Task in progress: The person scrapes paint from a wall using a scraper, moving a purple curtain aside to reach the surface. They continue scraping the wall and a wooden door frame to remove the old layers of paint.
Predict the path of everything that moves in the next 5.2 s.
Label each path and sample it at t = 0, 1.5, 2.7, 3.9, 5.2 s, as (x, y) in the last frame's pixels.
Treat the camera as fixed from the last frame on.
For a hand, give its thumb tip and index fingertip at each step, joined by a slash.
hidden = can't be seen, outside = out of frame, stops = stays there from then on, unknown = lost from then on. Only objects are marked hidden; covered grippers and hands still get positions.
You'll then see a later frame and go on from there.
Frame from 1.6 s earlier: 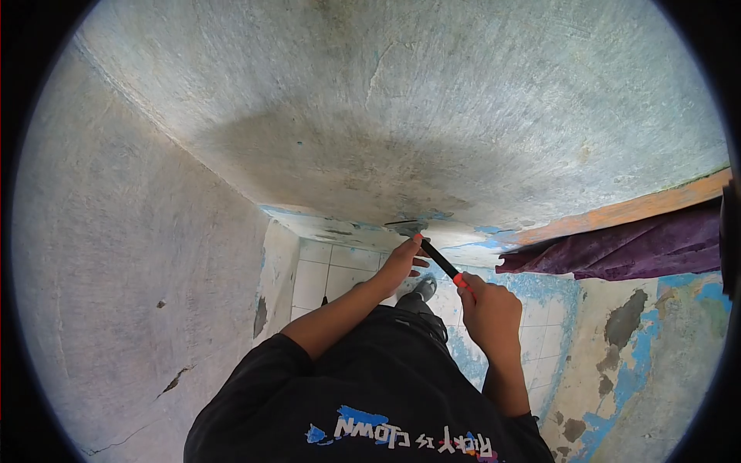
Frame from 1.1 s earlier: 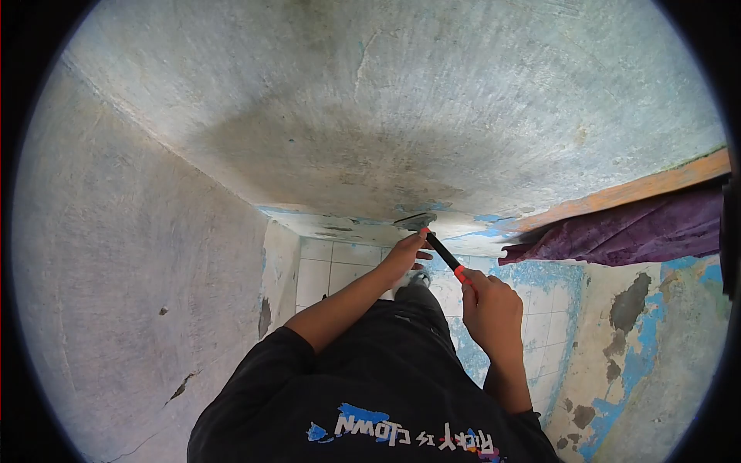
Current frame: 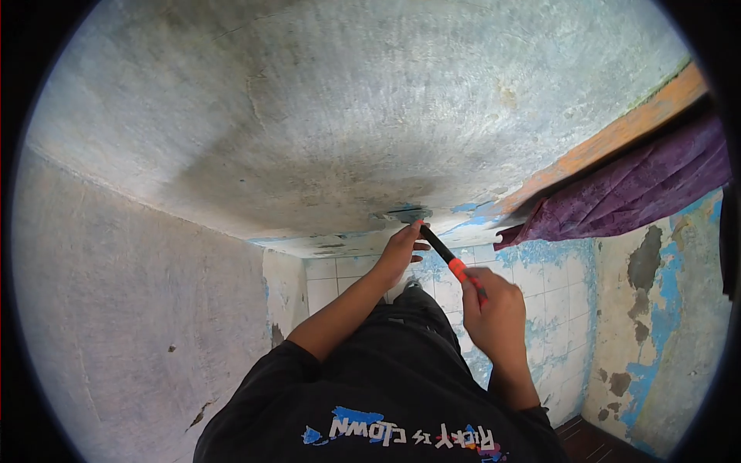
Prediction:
paint scraper with orange and black handle: (435, 242) (437, 258) (454, 244) (448, 242) (455, 248)
left hand: (416, 224)/(428, 228) (419, 237)/(428, 246) (434, 223)/(441, 232) (431, 223)/(439, 233) (437, 226)/(441, 233)
right hand: (469, 283)/(471, 277) (465, 301)/(465, 288) (485, 290)/(490, 278) (475, 284)/(481, 277) (486, 293)/(495, 288)

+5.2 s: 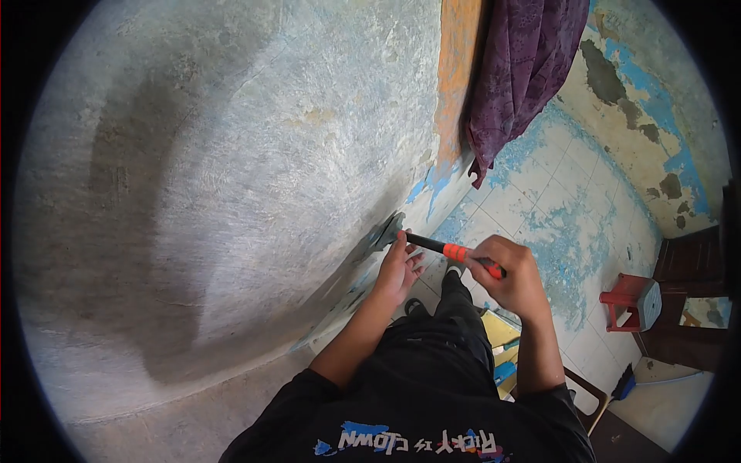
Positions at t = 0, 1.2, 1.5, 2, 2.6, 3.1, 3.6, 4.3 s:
paint scraper with orange and black handle: (425, 243) (440, 231) (438, 230) (444, 225) (446, 225) (444, 256) (394, 265) (387, 245)
left hand: (400, 233)/(411, 232) (410, 222)/(425, 222) (407, 223)/(422, 223) (411, 219)/(422, 219) (414, 218)/(426, 216) (420, 240)/(421, 229) (331, 247)/(381, 235) (322, 224)/(372, 217)
right hand: (474, 265)/(477, 256) (494, 251)/(498, 242) (490, 250)/(495, 240) (501, 240)/(506, 232) (503, 235)/(508, 233) (494, 312)/(500, 286) (436, 321)/(429, 305) (437, 295)/(423, 294)

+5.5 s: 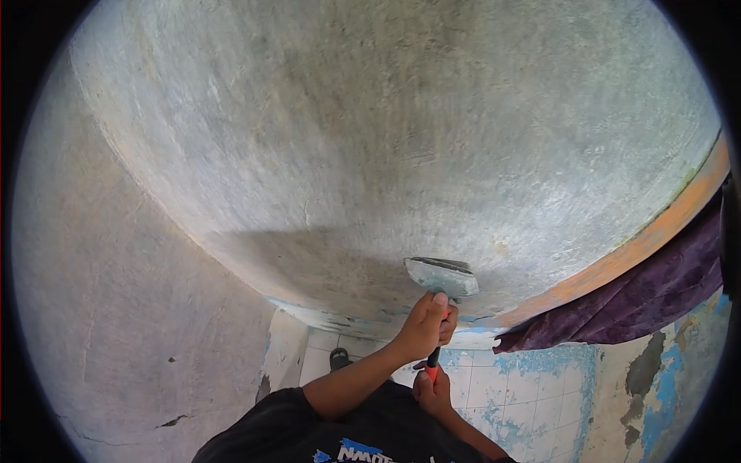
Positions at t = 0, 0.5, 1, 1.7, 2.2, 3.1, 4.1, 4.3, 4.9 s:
paint scraper with orange and black handle: (439, 328) (439, 326) (440, 324) (409, 318) (408, 328) (404, 328) (365, 279) (315, 287) (282, 254)
left hand: (440, 288)/(438, 326) (439, 288)/(438, 325) (435, 280)/(455, 306) (402, 276)/(425, 284) (410, 282)/(409, 299) (409, 282)/(407, 300) (364, 169)/(376, 214) (288, 211)/(319, 240) (262, 163)/(292, 205)
right hand: (422, 371)/(417, 368) (419, 373)/(417, 369) (421, 369)/(418, 363) (429, 374)/(411, 364) (422, 366)/(411, 383) (413, 371)/(404, 388) (392, 377)/(359, 356) (352, 367)/(323, 355) (289, 352)/(283, 337)

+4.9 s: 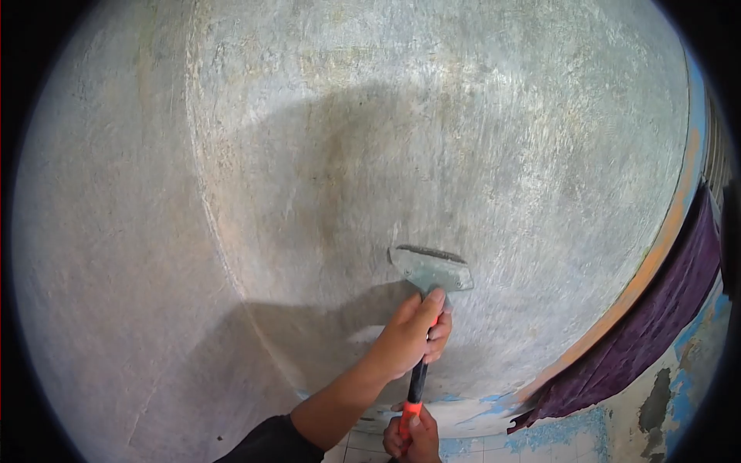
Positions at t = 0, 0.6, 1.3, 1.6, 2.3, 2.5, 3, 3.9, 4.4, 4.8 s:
paint scraper with orange and black handle: (425, 345) (454, 343) (476, 310) (478, 313) (475, 331) (481, 328) (561, 288) (580, 249) (584, 241) (585, 241)
left hand: (437, 289)/(447, 314) (474, 278)/(477, 312) (495, 233)/(500, 274) (495, 238)/(508, 270) (492, 259)/(504, 288) (500, 254)/(506, 284) (576, 189)/(577, 219) (587, 141)/(593, 173) (589, 129)/(596, 161) (587, 123)/(596, 156)
right hand: (414, 415)/(395, 409) (442, 412)/(418, 418) (464, 395)/(434, 394) (464, 403)/(429, 392) (459, 409)/(431, 402) (461, 412)/(442, 398) (557, 422)/(557, 367) (576, 397)/(588, 356) (584, 391)/(597, 357) (583, 385)/(595, 353)

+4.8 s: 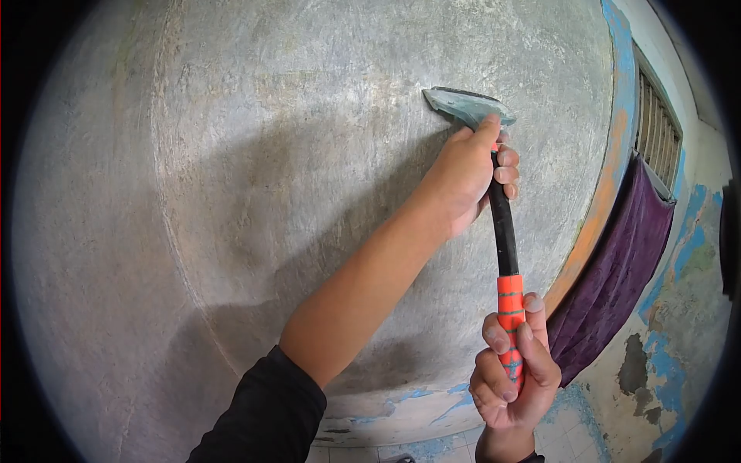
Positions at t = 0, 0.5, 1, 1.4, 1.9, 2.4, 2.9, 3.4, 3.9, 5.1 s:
paint scraper with orange and black handle: (500, 206) (445, 200) (436, 189) (425, 190) (426, 198) (427, 187) (415, 198) (314, 198) (249, 196) (350, 370)
left hand: (494, 116)/(505, 141) (425, 102)/(446, 123) (422, 92)/(444, 115) (414, 94)/(438, 120) (416, 101)/(439, 129) (418, 94)/(441, 120) (409, 104)/(432, 130) (294, 106)/(324, 121) (232, 114)/(269, 118) (341, 332)/(356, 347)
right hand: (530, 326)/(532, 296) (496, 325)/(492, 299) (484, 317)/(479, 286) (465, 319)/(461, 291) (467, 327)/(466, 301) (467, 317)/(465, 295) (452, 332)/(449, 308) (372, 320)/(366, 293) (289, 308)/(287, 285) (351, 416)/(343, 415)

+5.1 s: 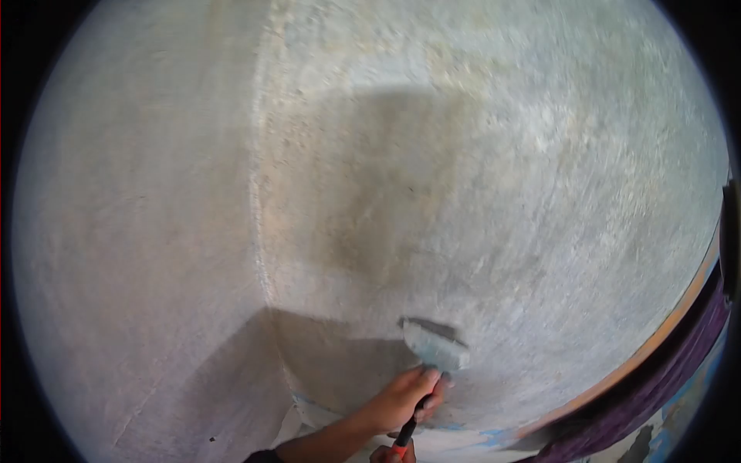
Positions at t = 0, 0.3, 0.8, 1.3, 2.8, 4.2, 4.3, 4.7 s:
paint scraper with orange and black handle: (419, 407) (438, 427) (471, 436) (468, 434) (559, 427) (563, 423) stops
left hand: (431, 371)/(440, 389) (455, 395)/(451, 414) (502, 409)/(491, 424) (496, 415)/(491, 421) (585, 400)/(586, 404) (581, 397)/(588, 403) stops
right hand: (398, 450)/(387, 442) (421, 461)/(407, 460) outside outside (536, 461)/(532, 455) (544, 457)/(541, 452) stops

